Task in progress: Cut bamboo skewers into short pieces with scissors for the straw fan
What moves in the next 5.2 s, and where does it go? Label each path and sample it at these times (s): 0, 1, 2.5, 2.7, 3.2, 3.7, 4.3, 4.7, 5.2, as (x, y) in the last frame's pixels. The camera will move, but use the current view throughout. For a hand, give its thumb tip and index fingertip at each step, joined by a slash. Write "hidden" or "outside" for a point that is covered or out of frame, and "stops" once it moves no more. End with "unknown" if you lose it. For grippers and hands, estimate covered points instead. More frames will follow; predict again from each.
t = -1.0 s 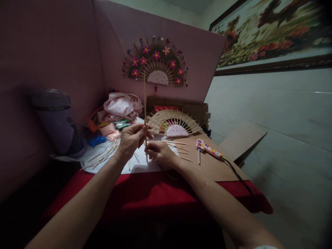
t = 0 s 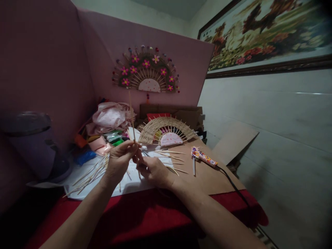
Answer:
gold-handled scissors: hidden (157, 176) (188, 167) (182, 168) (175, 168) (170, 166) (166, 149) (167, 143) (164, 144)
long bamboo skewer: (134, 137) (131, 137) (134, 137) (134, 136) (133, 136) (138, 133) (157, 140) stops
left hand: (138, 146)/(140, 148) (134, 146)/(136, 148) (136, 145)/(139, 150) (135, 145)/(137, 151) (135, 143)/(137, 149) (141, 139)/(141, 146) (155, 146)/(152, 157) (152, 146)/(151, 157) (152, 151)/(154, 156)
right hand: (140, 169)/(138, 170) (130, 165)/(129, 170) (179, 179)/(177, 164) (177, 182)/(174, 163) (171, 180)/(172, 170) (168, 169)/(165, 163) (152, 147)/(162, 133) (151, 145)/(159, 135) (150, 141)/(158, 132)

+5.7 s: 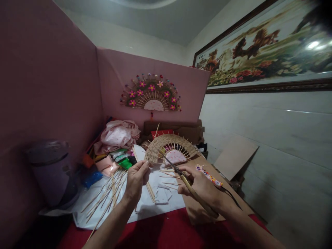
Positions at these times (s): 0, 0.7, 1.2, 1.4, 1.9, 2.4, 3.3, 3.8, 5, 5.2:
gold-handled scissors: (184, 179) (179, 181) (177, 178) (177, 177) (176, 177) (175, 176) (174, 178) (174, 179) (176, 182) (174, 182)
long bamboo skewer: (148, 159) (154, 162) (155, 164) (156, 164) (156, 164) (156, 165) (155, 167) (153, 175) (155, 167) (155, 167)
left hand: (150, 161)/(152, 168) (154, 164)/(156, 172) (155, 166)/(157, 174) (156, 165)/(157, 174) (156, 165)/(157, 174) (158, 167)/(156, 175) (157, 168)/(156, 176) (155, 169)/(152, 178) (156, 169)/(155, 180) (156, 169)/(156, 178)
right hand: (176, 191)/(175, 175) (173, 194)/(172, 180) (170, 192)/(170, 177) (170, 190)/(170, 176) (169, 190)/(168, 175) (168, 187)/(169, 177) (166, 190)/(166, 181) (168, 194)/(163, 175) (166, 192)/(165, 179) (165, 192)/(165, 181)

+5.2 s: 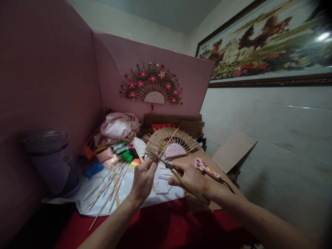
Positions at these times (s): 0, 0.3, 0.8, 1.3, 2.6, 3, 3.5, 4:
gold-handled scissors: (175, 173) (175, 174) (177, 176) (166, 183) (168, 186) stops
long bamboo skewer: (156, 159) (155, 159) (143, 155) (149, 154) (147, 170) (148, 170) (149, 170) (141, 154)
left hand: (157, 161)/(157, 170) (157, 160)/(156, 171) (147, 153)/(146, 163) (152, 154)/(152, 163) (162, 166)/(158, 173) (161, 165)/(157, 174) (164, 164)/(163, 175) (147, 150)/(149, 154)
right hand: (166, 183)/(166, 172) (165, 183)/(166, 175) (167, 178)/(170, 174) (170, 185)/(169, 182) (168, 162)/(168, 163) (168, 163)/(169, 168) (170, 160)/(170, 163) (164, 164)/(162, 166)

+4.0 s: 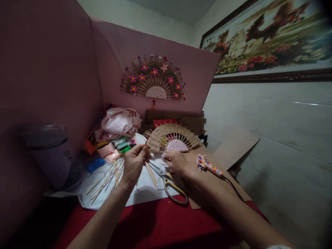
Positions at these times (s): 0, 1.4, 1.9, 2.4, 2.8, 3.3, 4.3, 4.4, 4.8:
long bamboo skewer: (142, 149) hidden (155, 140) (150, 143) (154, 142) (153, 140) (151, 141) stops
short bamboo skewer piece: hidden hidden hidden (128, 129) (151, 152) (150, 162) stops
left hand: (149, 146)/(150, 150) (122, 150)/(120, 154) (122, 149)/(116, 151) (137, 132)/(135, 136) (154, 145)/(150, 147) (154, 149)/(151, 150) (155, 152)/(153, 154) (155, 151)/(154, 153) (153, 148)/(155, 148)
right hand: (165, 160)/(163, 161) (156, 166)/(155, 168) (154, 168)/(154, 168) (153, 170)/(153, 171) (154, 168)/(153, 169) (153, 168)/(151, 169) (149, 171)/(150, 174) stops

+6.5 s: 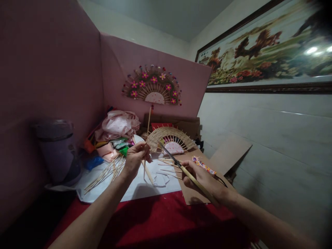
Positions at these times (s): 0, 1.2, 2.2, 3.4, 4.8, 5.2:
gold-handled scissors: (186, 172) (178, 168) (175, 167) (172, 169) (177, 174) (177, 173)
long bamboo skewer: (147, 142) (158, 152) (158, 152) (153, 155) (159, 154) (158, 154)
left hand: (151, 146)/(149, 151) (159, 154)/(159, 159) (160, 154)/(162, 157) (155, 155)/(154, 161) (160, 156)/(162, 159) (158, 157)/(159, 162)
right hand: (180, 177)/(180, 171) (173, 174)/(172, 165) (172, 174)/(168, 162) (166, 179)/(167, 165) (168, 181)/(172, 168) (168, 181)/(173, 171)

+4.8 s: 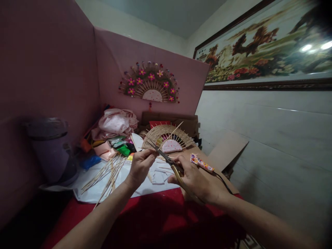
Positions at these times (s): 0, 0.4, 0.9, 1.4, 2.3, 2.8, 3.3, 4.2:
gold-handled scissors: (175, 171) (175, 170) (176, 175) (164, 177) (166, 177) (166, 177) (166, 177) hidden
long bamboo skewer: (157, 151) (156, 152) (143, 142) (152, 148) (156, 156) (152, 163) (128, 169) hidden
left hand: (158, 154)/(160, 156) (156, 155)/(157, 160) (145, 143)/(146, 148) (152, 148)/(154, 154) (160, 158)/(158, 163) (163, 159)/(160, 168) (144, 144)/(142, 147) (118, 150)/(116, 152)
right hand: (166, 178)/(170, 166) (166, 178)/(172, 168) (173, 177)/(173, 174) (166, 178)/(167, 178) (165, 154)/(165, 155) (164, 158)/(166, 161) (167, 158)/(164, 159) (148, 165)/(148, 167)

